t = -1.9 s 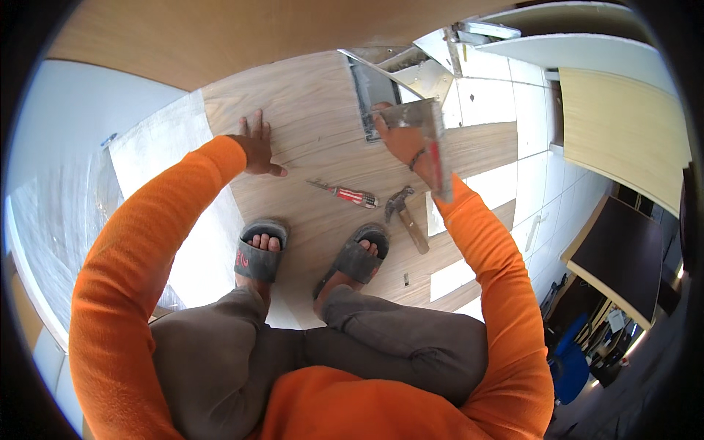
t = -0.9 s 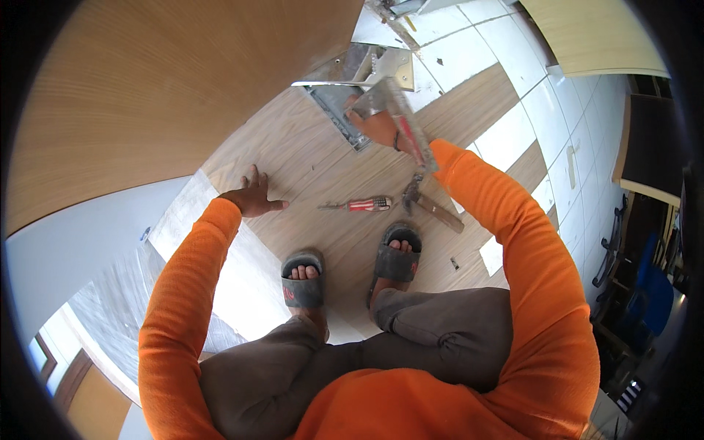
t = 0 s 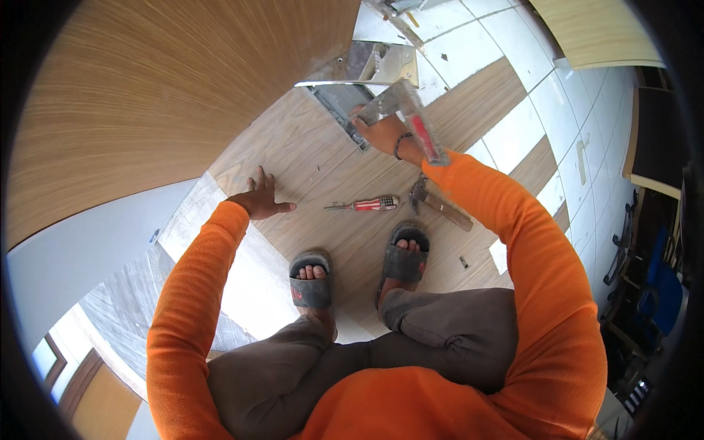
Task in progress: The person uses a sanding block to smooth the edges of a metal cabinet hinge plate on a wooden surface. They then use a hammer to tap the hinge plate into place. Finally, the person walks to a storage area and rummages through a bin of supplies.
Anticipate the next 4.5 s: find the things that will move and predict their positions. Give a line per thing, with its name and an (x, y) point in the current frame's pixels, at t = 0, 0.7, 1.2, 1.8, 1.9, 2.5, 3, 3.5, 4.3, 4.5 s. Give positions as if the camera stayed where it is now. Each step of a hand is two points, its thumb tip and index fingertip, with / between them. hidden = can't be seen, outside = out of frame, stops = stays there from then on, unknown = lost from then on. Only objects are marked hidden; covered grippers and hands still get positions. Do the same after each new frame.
metal try square with red label: (405, 106) (413, 108) (384, 120) (390, 134) (362, 161) (371, 141) (397, 102) (332, 180) (384, 126) (362, 133)
right hand: (355, 121)/(355, 113) (364, 122)/(367, 121) (351, 123)/(351, 115) (357, 130)/(359, 127) (356, 136)/(356, 131) (356, 130)/(354, 124) (353, 120)/(354, 112) (350, 136)/(342, 125) (357, 124)/(353, 116) (351, 125)/(349, 129)

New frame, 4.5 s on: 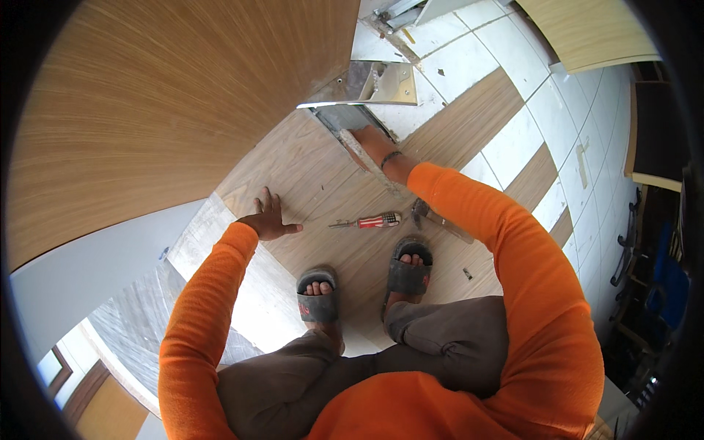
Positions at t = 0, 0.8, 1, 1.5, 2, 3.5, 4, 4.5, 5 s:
metal try square with red label: (360, 152) (411, 86) (417, 78) (357, 154) (396, 74) (404, 74) (362, 114) (397, 69) (346, 103)
right hand: (349, 145)/(347, 148) (357, 132)/(355, 131) (344, 127)/(338, 127) (343, 143)/(341, 139) (347, 126)/(342, 125) (351, 122)/(347, 119) (333, 129)/(335, 125) (343, 116)/(341, 111) (320, 123)/(329, 121)

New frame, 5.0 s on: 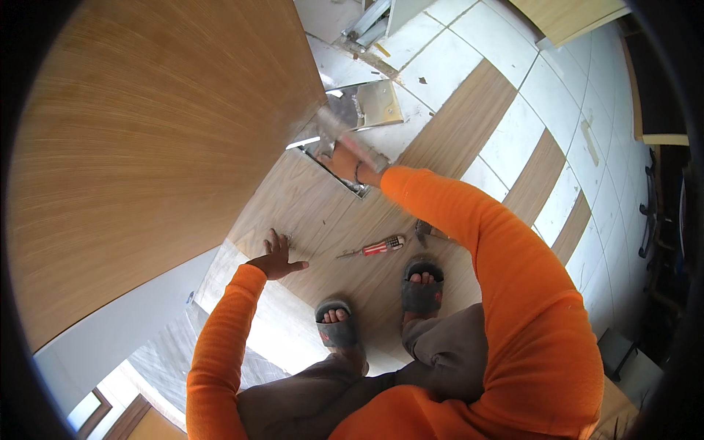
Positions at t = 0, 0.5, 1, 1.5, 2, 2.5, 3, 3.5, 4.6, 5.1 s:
metal try square with red label: (339, 132) (415, 135) (398, 148) (420, 118) (379, 152) (394, 102) (358, 122) (385, 103) (316, 172) (373, 131)
left hand: (308, 265)/(281, 238) (315, 260)/(289, 231) (320, 258)/(295, 229) (315, 260)/(288, 232) (317, 257)/(289, 232) unknown
right hand: (317, 157)/(326, 152) (365, 169)/(361, 166) (369, 178)/(365, 172) (365, 168)/(362, 167) (350, 172)/(353, 169) (338, 158)/(335, 156) (336, 153)/(337, 150) (340, 145)/(340, 139) (329, 160)/(326, 156) (341, 152)/(340, 147)

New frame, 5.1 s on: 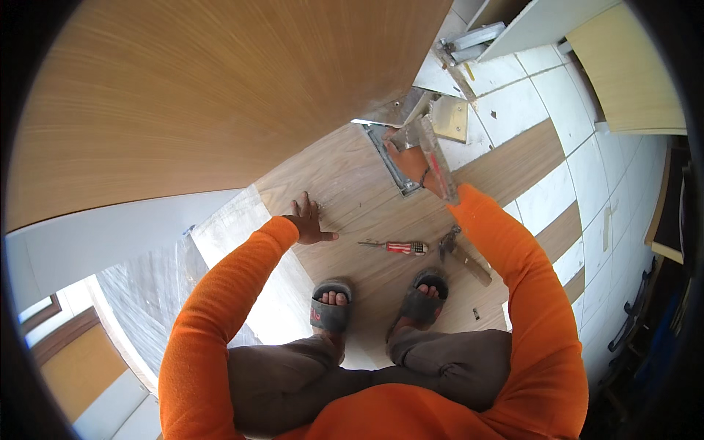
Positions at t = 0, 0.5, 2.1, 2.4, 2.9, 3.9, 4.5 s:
metal try square with red label: (426, 137) (419, 108) (442, 99) (434, 105) (405, 119) (401, 141) (471, 100)
right hand: (389, 146)/(390, 141) (383, 137)/(386, 134) (384, 136)/(380, 133) (387, 133)/(388, 127) (376, 141)/(380, 138) (379, 152)/(380, 149) (396, 134)/(391, 129)

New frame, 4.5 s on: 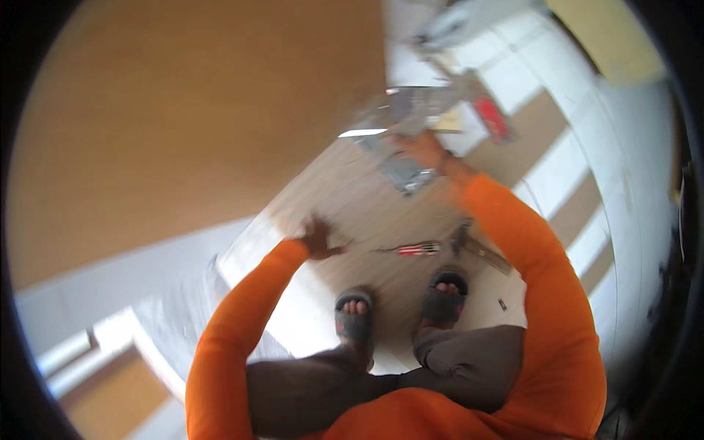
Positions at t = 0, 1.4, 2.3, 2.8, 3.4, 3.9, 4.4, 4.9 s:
metal try square with red label: (460, 90) (438, 116) (446, 114) (443, 130) (466, 144) (438, 158) (500, 121) (502, 141)
right hand: (391, 139)/(387, 134) (388, 143)/(387, 141) (390, 138)/(387, 135) (386, 150)/(384, 148) (408, 167)/(405, 161) (399, 178)/(398, 174) (416, 149)/(408, 146) (444, 147)/(440, 141)

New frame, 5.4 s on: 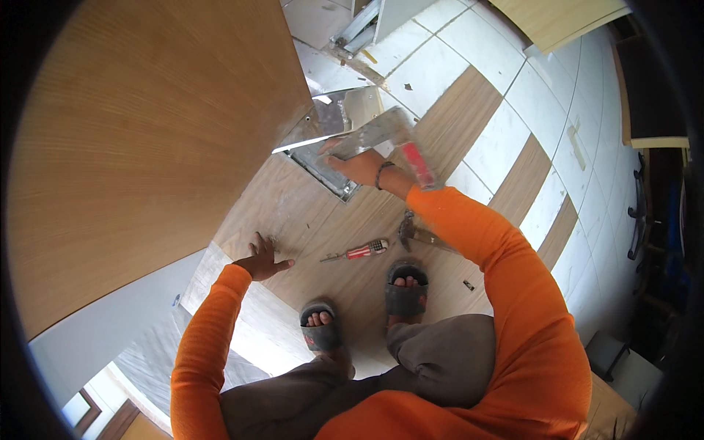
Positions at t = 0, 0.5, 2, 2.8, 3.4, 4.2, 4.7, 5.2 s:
metal try square with red label: (387, 128) (317, 148) (301, 165) (339, 92) (347, 145) (347, 132) (365, 134) (374, 111)
right hand: (328, 160)/(325, 154) (303, 162)/(310, 161) (293, 163)/(294, 158) (306, 151)/(304, 146) (320, 172)/(320, 167) (323, 171)/(321, 164) (329, 177)/(328, 175) (317, 178)/(313, 178)

